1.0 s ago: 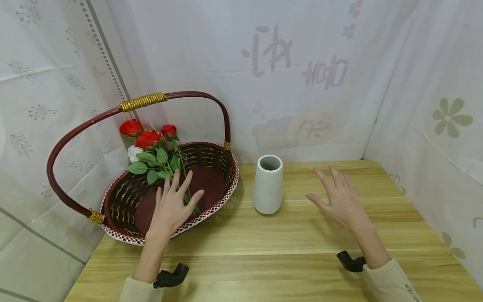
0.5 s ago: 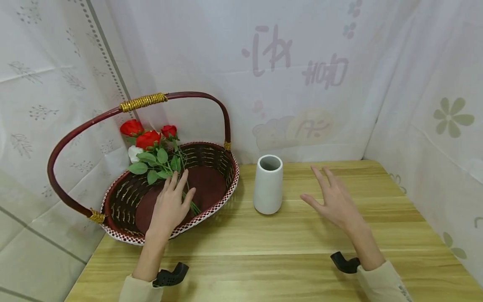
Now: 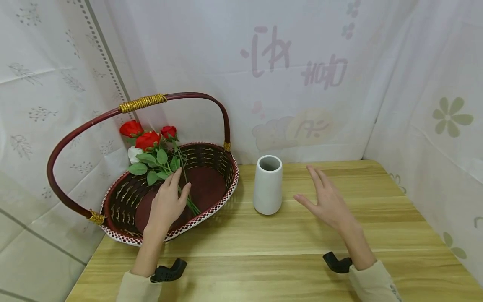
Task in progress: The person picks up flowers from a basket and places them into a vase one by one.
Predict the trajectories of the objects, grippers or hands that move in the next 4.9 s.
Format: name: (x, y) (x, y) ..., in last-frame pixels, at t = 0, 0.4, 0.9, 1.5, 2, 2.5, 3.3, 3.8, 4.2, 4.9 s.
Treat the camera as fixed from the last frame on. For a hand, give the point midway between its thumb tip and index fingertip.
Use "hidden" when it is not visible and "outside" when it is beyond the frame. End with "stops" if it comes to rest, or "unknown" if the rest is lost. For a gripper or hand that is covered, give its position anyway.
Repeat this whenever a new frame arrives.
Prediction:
left hand: (177, 177) (177, 175) (178, 169) (178, 167) (179, 166) (178, 164) (178, 163) (176, 163) stops
right hand: (297, 182) (293, 182) (289, 183) (285, 183) (281, 183) (275, 184) (269, 187) (268, 187) stops

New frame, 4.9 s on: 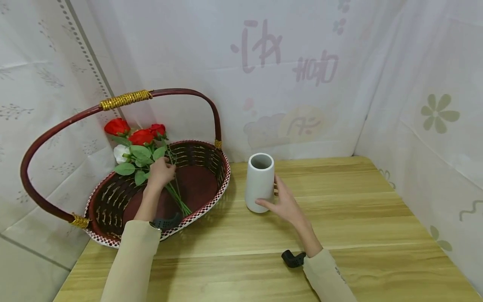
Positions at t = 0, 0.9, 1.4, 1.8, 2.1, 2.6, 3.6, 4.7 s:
red rose with long stem: (166, 146) (165, 143) (162, 137) (159, 131) (155, 128) (146, 122) (149, 125) (167, 138)
left hand: (163, 162) (162, 159) (161, 153) (159, 147) (155, 142) (150, 136) (154, 136) (171, 149)

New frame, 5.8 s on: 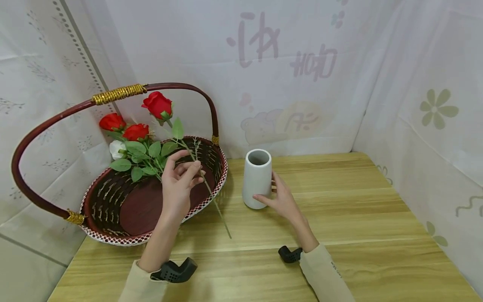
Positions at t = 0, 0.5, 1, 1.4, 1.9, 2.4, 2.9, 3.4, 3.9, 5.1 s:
red rose with long stem: (181, 139) (177, 129) (190, 114) (197, 101) (204, 91) (213, 84) (224, 76) (238, 65) (237, 61) (262, 80)
left hand: (187, 157) (183, 146) (192, 131) (198, 123) (204, 112) (212, 103) (223, 93) (236, 86) (237, 78) (257, 100)

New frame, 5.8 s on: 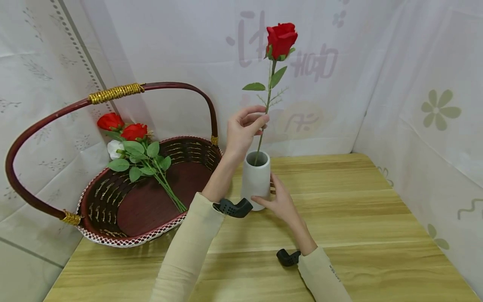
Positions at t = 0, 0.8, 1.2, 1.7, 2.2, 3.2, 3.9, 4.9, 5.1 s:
red rose with long stem: (269, 92) (277, 100) (278, 106) (277, 111) (278, 117) (279, 127) (278, 134) stops
left hand: (262, 112) (264, 119) (264, 124) (263, 128) (264, 132) (263, 141) (262, 148) stops

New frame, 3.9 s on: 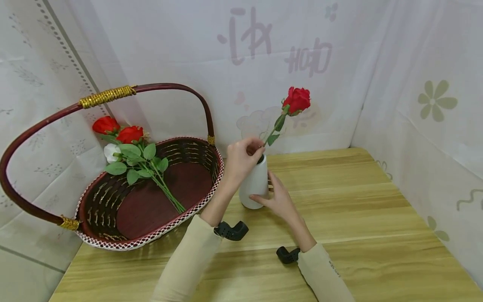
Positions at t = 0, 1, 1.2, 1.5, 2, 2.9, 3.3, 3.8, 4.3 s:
red rose with long stem: (274, 131) (273, 133) (273, 134) (273, 135) (273, 137) (271, 140) (271, 141) (273, 141) (277, 138)
left hand: (258, 146) (257, 149) (257, 150) (256, 150) (255, 152) (254, 156) (254, 156) (253, 155) (248, 155)

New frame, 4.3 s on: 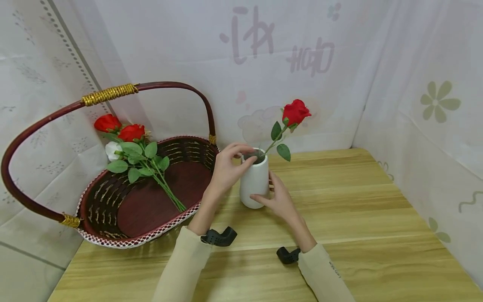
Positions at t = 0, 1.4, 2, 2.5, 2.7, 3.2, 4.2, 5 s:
left hand: (250, 155) (229, 158) (213, 155) (196, 152) (191, 152) (174, 149) (156, 150) (142, 153)

